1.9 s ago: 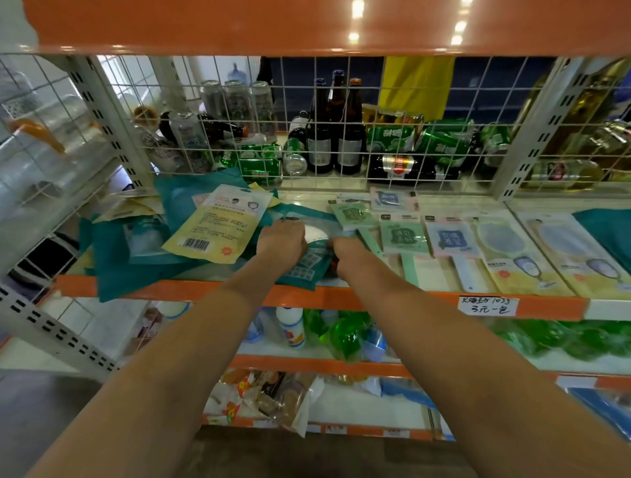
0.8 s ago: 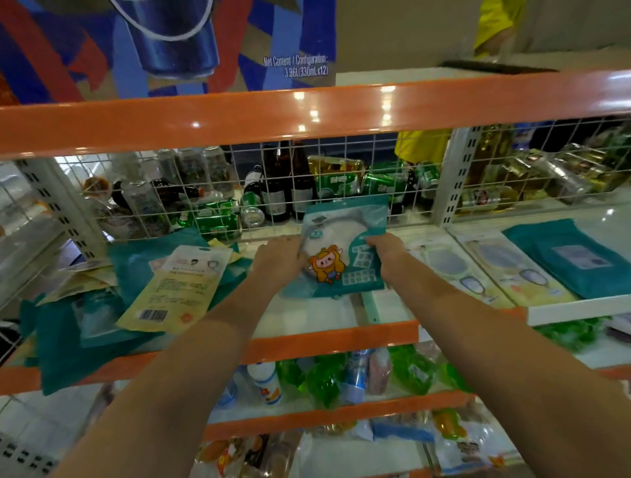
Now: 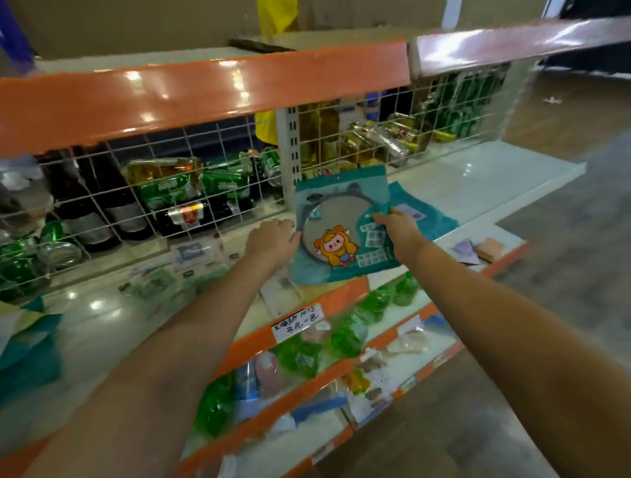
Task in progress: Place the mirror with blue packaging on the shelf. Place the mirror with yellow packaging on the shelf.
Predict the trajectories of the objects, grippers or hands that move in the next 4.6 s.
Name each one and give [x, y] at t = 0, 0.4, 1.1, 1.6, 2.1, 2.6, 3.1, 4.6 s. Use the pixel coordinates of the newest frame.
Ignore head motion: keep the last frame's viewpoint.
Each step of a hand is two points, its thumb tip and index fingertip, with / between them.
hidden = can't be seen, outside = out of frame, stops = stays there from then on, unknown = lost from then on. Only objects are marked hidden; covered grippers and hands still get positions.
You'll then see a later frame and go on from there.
teal packaged gray round mirror: [343, 227] [438, 197] [474, 164] [469, 158] [465, 176] [466, 190] [462, 195] [478, 186]
left hand: [298, 228]/[290, 230] [394, 202]/[380, 200] [433, 168]/[421, 171] [428, 165]/[415, 162] [421, 176]/[407, 179] [425, 179]/[410, 181] [430, 184]/[416, 185] [360, 213]/[337, 208]
right hand: [371, 219]/[369, 216] [464, 190]/[461, 188] [500, 160]/[495, 162] [480, 152]/[476, 154] [463, 171]/[463, 173] [465, 185]/[470, 188] [461, 187]/[465, 190] [374, 200]/[358, 187]

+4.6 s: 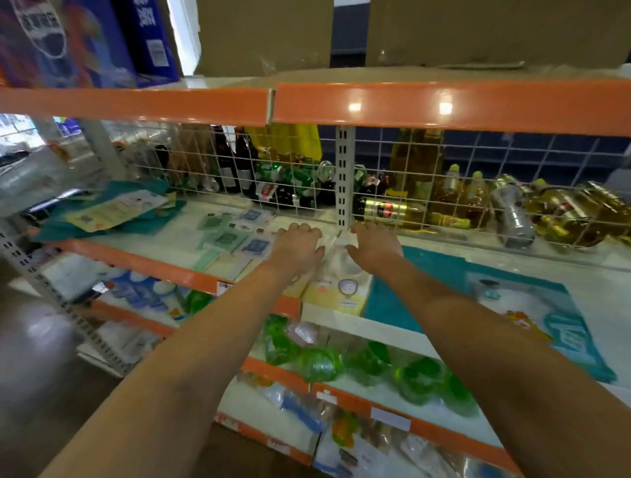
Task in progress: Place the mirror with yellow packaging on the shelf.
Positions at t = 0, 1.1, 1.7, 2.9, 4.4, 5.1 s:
yellow packaged hand mirror: [116, 210] [116, 210] [105, 203] [111, 196] [207, 201] [267, 218]
left hand: [322, 244]/[316, 231] [166, 225]/[161, 218] [128, 217]/[126, 203] [121, 197]/[127, 193] [229, 202]/[237, 205] [289, 220]/[296, 219]
right hand: [348, 241]/[353, 225] [180, 218]/[186, 208] [159, 210]/[164, 205] [167, 208]/[172, 201] [260, 230]/[273, 221] [323, 237]/[336, 227]

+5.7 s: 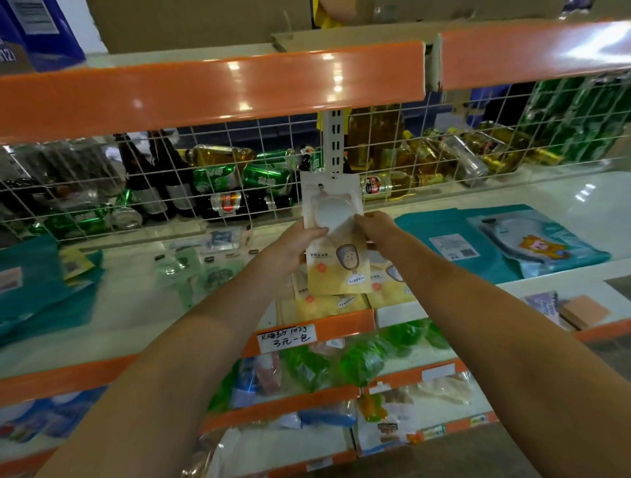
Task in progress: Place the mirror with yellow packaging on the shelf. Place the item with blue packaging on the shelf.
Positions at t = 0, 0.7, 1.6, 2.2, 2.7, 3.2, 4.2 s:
yellow packaged hand mirror: [335, 234] [334, 249] [328, 272] [324, 274] [316, 275] stops
teal packaged pink round mirror: [22, 284] [22, 284] [22, 284] [22, 284] [22, 284] [22, 284] [2, 286]
left hand: [328, 235]/[328, 227] [304, 230]/[294, 218] [280, 248]/[277, 236] [284, 257]/[281, 244] [275, 243]/[273, 233] [220, 251]/[212, 236] [39, 305]/[26, 279]
right hand: [357, 217]/[356, 222] [348, 229]/[350, 234] [339, 248]/[341, 252] [340, 255]/[349, 249] [306, 232]/[312, 223] [245, 238]/[248, 223] [78, 282]/[84, 258]

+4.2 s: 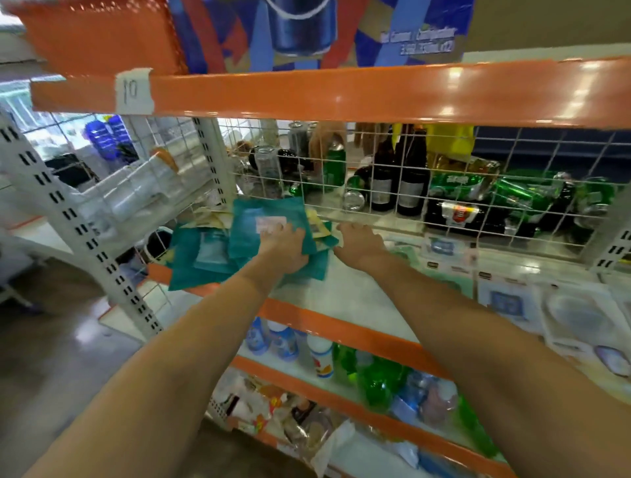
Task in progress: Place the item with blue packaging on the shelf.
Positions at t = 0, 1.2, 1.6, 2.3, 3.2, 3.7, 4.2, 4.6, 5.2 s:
teal packaged pink round mirror: [268, 227] [271, 233] [274, 238] [276, 244] [410, 217] [539, 263] outside outside outside
left hand: [306, 254]/[300, 229] [295, 261]/[289, 236] [289, 261]/[296, 236] [285, 258]/[292, 237] [396, 210]/[391, 208] [514, 242]/[503, 245] outside outside outside
right hand: [337, 245]/[340, 227] [327, 246]/[335, 233] [332, 248]/[339, 236] [342, 255]/[346, 242] [461, 260]/[466, 242] [606, 344]/[626, 329] outside outside outside

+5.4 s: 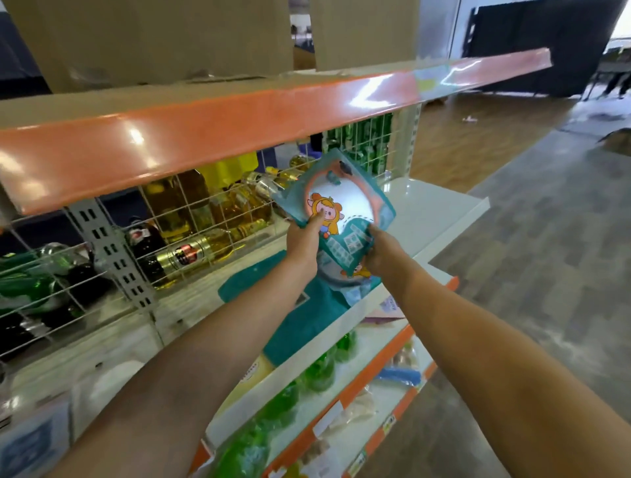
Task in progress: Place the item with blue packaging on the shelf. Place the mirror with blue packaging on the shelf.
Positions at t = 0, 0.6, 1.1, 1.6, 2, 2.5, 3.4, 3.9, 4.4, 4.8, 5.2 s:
teal packaged pink round mirror: [336, 209] [316, 227] [282, 287] [282, 300] [284, 301] [287, 300] [276, 296] stops
left hand: [324, 212]/[315, 215] [276, 229]/[264, 231] [245, 281]/[225, 278] [240, 288]/[224, 282] [246, 289]/[231, 281] [251, 292]/[234, 288] [121, 400]/[88, 393] outside unknown
right hand: [363, 225]/[355, 230] [339, 218]/[339, 226] [301, 255]/[302, 263] [297, 272]/[299, 277] [298, 270]/[303, 272] [297, 265]/[303, 256] [161, 358]/[149, 331] outside outside outside outside

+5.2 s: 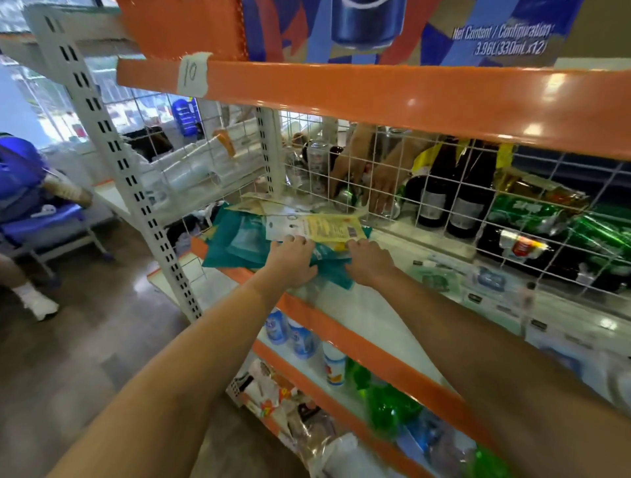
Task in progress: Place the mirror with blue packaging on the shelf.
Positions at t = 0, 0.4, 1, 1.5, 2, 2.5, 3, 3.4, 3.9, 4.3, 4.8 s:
teal mirror package with white label: [323, 250] [316, 249] [323, 236] [335, 211] [359, 209] [401, 233] [482, 275] outside outside outside hidden
left hand: [316, 264]/[310, 242] [307, 259]/[311, 237] [302, 245]/[313, 227] [318, 209]/[326, 204] [344, 187]/[342, 191] [370, 203]/[378, 213] [437, 239]/[449, 247] [606, 307]/[619, 324] outside outside outside
right hand: [347, 259]/[349, 246] [340, 249]/[346, 234] [358, 256]/[371, 244] [384, 243]/[393, 232] [411, 254]/[422, 244] [448, 280]/[463, 266] [556, 358]/[581, 347] outside outside unknown

